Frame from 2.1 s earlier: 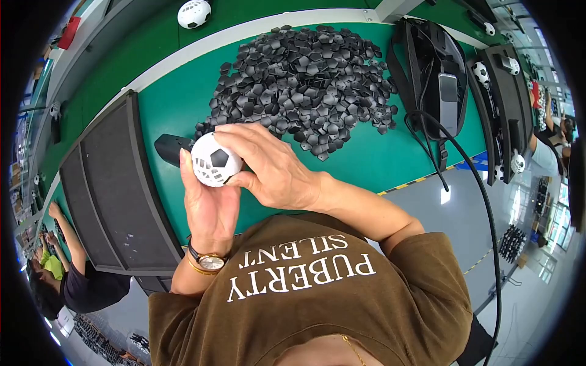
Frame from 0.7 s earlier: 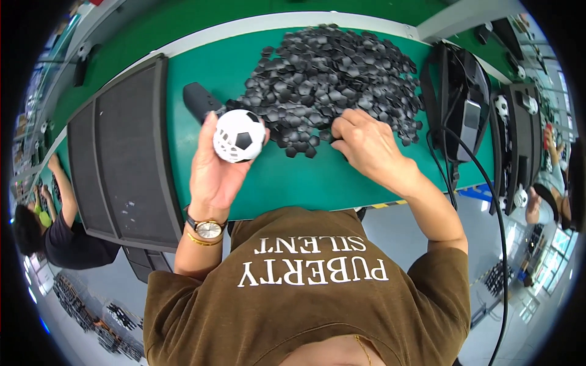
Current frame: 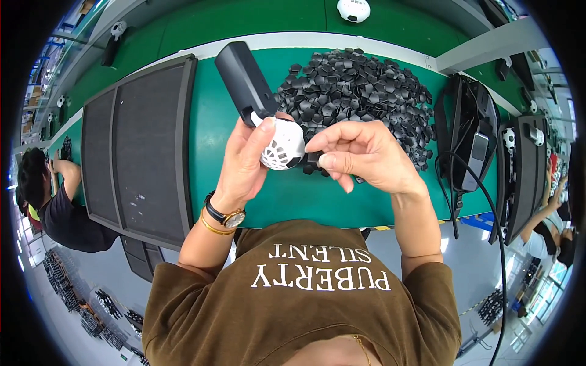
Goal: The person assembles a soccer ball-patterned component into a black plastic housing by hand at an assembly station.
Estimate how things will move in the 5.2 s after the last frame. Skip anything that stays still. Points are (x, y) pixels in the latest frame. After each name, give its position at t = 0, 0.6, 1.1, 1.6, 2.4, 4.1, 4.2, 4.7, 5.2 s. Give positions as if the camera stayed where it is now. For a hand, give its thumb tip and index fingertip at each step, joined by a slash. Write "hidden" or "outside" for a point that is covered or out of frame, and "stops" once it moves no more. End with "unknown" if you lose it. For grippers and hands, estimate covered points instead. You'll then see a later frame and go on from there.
soccer-ball fan with black handle: (273, 128) (276, 127) (285, 107) (249, 2) (462, 30) stops
soccer-ball fan with black handle: (353, 9) (353, 9) (353, 9) (397, 14) (261, 105) (271, 130) (273, 133) (284, 138) (254, 119)
black pentagon piece: (313, 157) (299, 144) hidden hidden hidden hidden hidden hidden hidden
black pentagon piece: hidden hidden hidden hidden hidden (294, 152) (294, 153) (296, 157) (253, 111)
left hand: (267, 122)/(276, 109) (282, 126)/(281, 106) (286, 106)/(286, 88) outside (247, 110)/(270, 104) (270, 131)/(276, 109) (271, 132)/(278, 112) (278, 132)/(284, 117) (233, 107)/(258, 107)
right hand: (321, 163)/(315, 153) (304, 145)/(307, 141) (298, 130)/(302, 119) (383, 27)/(400, 13) (283, 144)/(279, 113) (291, 151)/(302, 137) (292, 154)/(302, 140) (293, 152)/(304, 144) (348, 161)/(346, 151)

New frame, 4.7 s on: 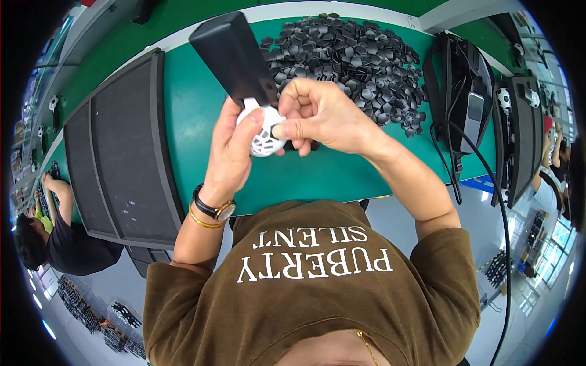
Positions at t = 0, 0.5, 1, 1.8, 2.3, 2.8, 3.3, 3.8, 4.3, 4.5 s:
soccer-ball fan with black handle: (254, 112) (221, 98) (222, 102) (233, 90) (240, 101) (259, 85) (229, 96) (212, 94) (221, 73) (224, 73)
black pentagon piece: (277, 132) (226, 91) (227, 85) (258, 78) (264, 93) (254, 68) (223, 79) hidden hidden hidden
black pentagon piece: hidden hidden hidden (278, 108) (282, 122) (277, 95) (240, 99) (239, 105) (247, 60) (256, 56)
black pentagon piece: hidden hidden hidden hidden hidden hidden hidden hidden (290, 102) (266, 96)
left hand: (254, 108)/(260, 91) (204, 90)/(231, 86) (200, 87)/(238, 82) (231, 75)/(267, 75) (235, 88)/(266, 85) (220, 69)/(260, 63) (197, 84)/(231, 74) (195, 88)/(231, 78) (200, 62)/(244, 50) (209, 58)/(257, 48)
right hand: (273, 126)/(283, 116) (335, 129)/(332, 119) (331, 128)/(330, 125) (291, 104)/(284, 91) (288, 112)/(286, 92) (304, 102)/(301, 84) (326, 133)/(321, 124) (324, 135)/(324, 130) (293, 112)/(295, 103) (273, 103)/(278, 96)

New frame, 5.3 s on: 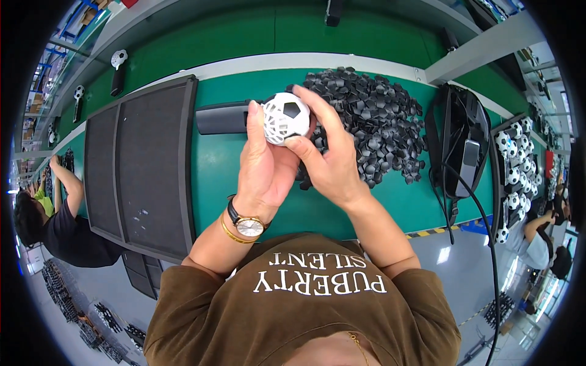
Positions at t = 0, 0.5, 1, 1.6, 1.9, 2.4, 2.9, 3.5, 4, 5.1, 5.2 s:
soccer-ball fan with black handle: (273, 119) (293, 104) (290, 150) (263, 141) (283, 139) (291, 134) (306, 133) (297, 8) (257, 16) stops
left hand: (247, 103)/(285, 98) (276, 141)/(300, 130) (296, 175)/(298, 116) (285, 159)/(264, 110) (300, 154)/(271, 108) (305, 145)/(274, 104) (303, 148)/(280, 99) (280, 18)/outside (255, 56)/(248, 36) (239, 202)/(227, 173) (235, 208)/(224, 181)
right hand: (288, 137)/(302, 97) (308, 139)/(306, 88) (325, 178)/(317, 150) (327, 183)/(325, 179) (309, 150)/(313, 143) (304, 138)/(309, 133) (310, 145)/(307, 102) (348, 150)/(344, 133) (380, 190)/(377, 181) (331, 161)/(330, 156) (326, 164)/(325, 158)

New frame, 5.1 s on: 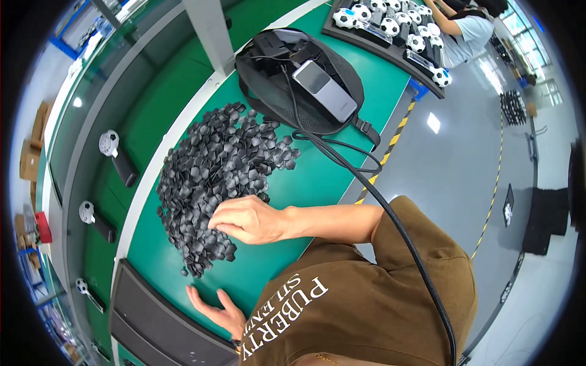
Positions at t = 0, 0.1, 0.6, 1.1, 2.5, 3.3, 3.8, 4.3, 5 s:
gray power bank: (325, 91) (325, 91) (325, 91) (325, 91) (325, 91) (324, 86) (326, 88) (333, 92) (339, 96)
left hand: (219, 292)/(194, 286) (223, 296)/(198, 291) (221, 300)/(200, 293) (275, 171)/(278, 134) (292, 132)/(294, 145) (281, 133)/(275, 125) (304, 101)/(305, 98) (315, 99)/(306, 99) (325, 97)/(319, 94)
right hand: (222, 225)/(216, 224) (220, 230)/(214, 230) (238, 258)/(232, 259) (355, 210)/(353, 219) (333, 143)/(330, 136) (339, 123)/(340, 121) (348, 101)/(347, 97) (346, 85)/(339, 59) (335, 77)/(331, 52)

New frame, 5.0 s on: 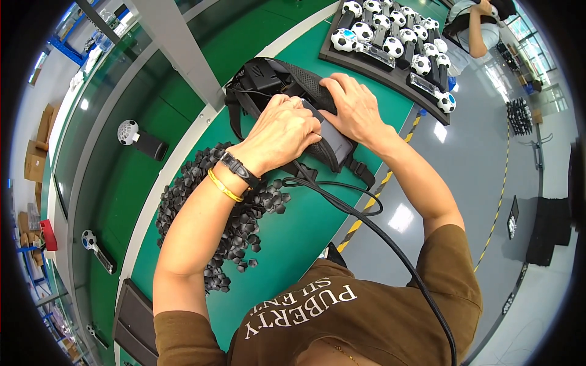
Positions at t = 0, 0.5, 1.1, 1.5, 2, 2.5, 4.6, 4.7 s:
gray power bank: (330, 137) (300, 98) stops
left hand: (314, 138)/(309, 135) (316, 135)/(312, 132) (313, 113)/(308, 115) (309, 106)/(303, 109) (311, 109)/(306, 108) (313, 112)/(309, 112) (202, 160)/(203, 151) (195, 172)/(196, 163)
right hand: (330, 109)/(325, 83) (344, 102)/(342, 94) (356, 98)/(356, 93) (345, 113)/(345, 108) (337, 116)/(336, 113) (332, 123)/(331, 123) (340, 123)/(343, 125) (340, 123)/(343, 125)

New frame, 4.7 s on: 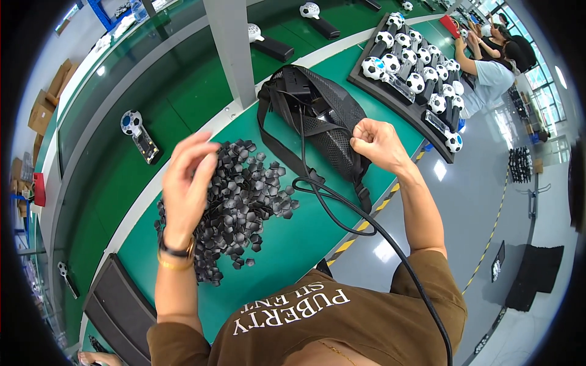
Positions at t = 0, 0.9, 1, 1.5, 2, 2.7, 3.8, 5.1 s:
soccer-ball fan with blue patch: (66, 276) (66, 276) (66, 276) (66, 276) (66, 276) (66, 276) (67, 256) (76, 308)
gray power bank: (324, 113) (334, 145) (336, 146) (329, 139) (332, 130) hidden hidden hidden
left hand: (215, 161)/(218, 152) (231, 267)/(231, 260) (234, 269)/(235, 262) (238, 267)/(239, 260) (238, 268)/(239, 260) (236, 269)/(236, 262) (84, 259)/(74, 261) (92, 294)/(90, 276)
right hand: (356, 143)/(359, 145) (355, 140)/(351, 144) (352, 141)/(350, 143) (335, 155)/(347, 150) (335, 145)/(342, 141) (358, 143)/(359, 137) (201, 323)/(195, 325) (193, 321)/(187, 323)

